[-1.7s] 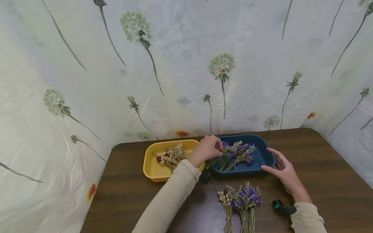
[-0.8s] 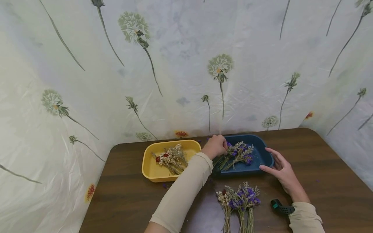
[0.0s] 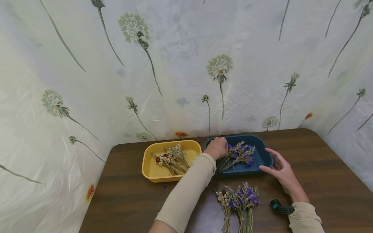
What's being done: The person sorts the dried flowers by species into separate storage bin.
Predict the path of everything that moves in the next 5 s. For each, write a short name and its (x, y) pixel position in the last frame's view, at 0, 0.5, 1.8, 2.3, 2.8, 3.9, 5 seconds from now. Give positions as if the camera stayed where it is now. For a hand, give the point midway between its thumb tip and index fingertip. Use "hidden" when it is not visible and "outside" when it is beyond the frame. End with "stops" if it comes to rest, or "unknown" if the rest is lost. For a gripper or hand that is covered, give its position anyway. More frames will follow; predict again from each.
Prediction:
left hand: (230, 151) (230, 151) (228, 169) (230, 194) (238, 210) (244, 211) (246, 211)

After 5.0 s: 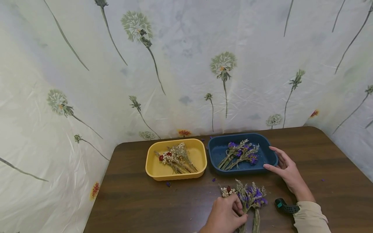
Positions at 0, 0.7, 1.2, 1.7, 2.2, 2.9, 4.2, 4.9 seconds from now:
purple dried flower bunch: (244, 201) (242, 197) (239, 192) (235, 176) (237, 157) (241, 149) (244, 152) (243, 153)
left hand: (250, 210) (248, 205) (244, 198) (238, 181) (237, 163) (242, 153) (244, 158) (245, 156)

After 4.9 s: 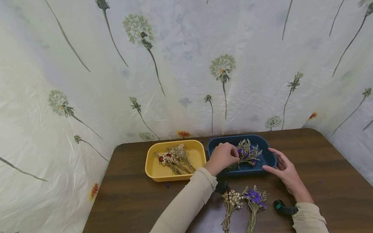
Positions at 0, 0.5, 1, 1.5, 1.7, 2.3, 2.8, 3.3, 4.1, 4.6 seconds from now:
bright purple dried flower bunch: (255, 202) (255, 202) (255, 202) (257, 203) (258, 205) (261, 209) (259, 203) (249, 189) (233, 158) (236, 146)
left hand: (244, 158) (250, 180) (257, 211) (261, 220) (261, 220) (263, 221) (260, 216) (250, 202) (234, 168) (237, 154)

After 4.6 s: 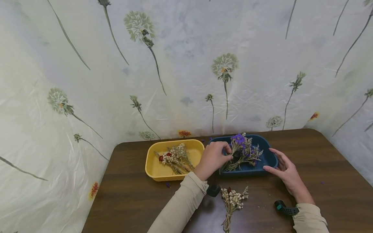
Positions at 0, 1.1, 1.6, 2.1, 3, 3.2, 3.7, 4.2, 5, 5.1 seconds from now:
white and red dried flower bunch: (233, 202) (233, 202) (233, 202) (233, 202) (235, 204) (236, 205) (229, 194) (197, 161) (192, 149) (192, 149)
left hand: (237, 154) (241, 155) (239, 166) (237, 201) (235, 210) (236, 211) (229, 202) (205, 170) (203, 154) (203, 154)

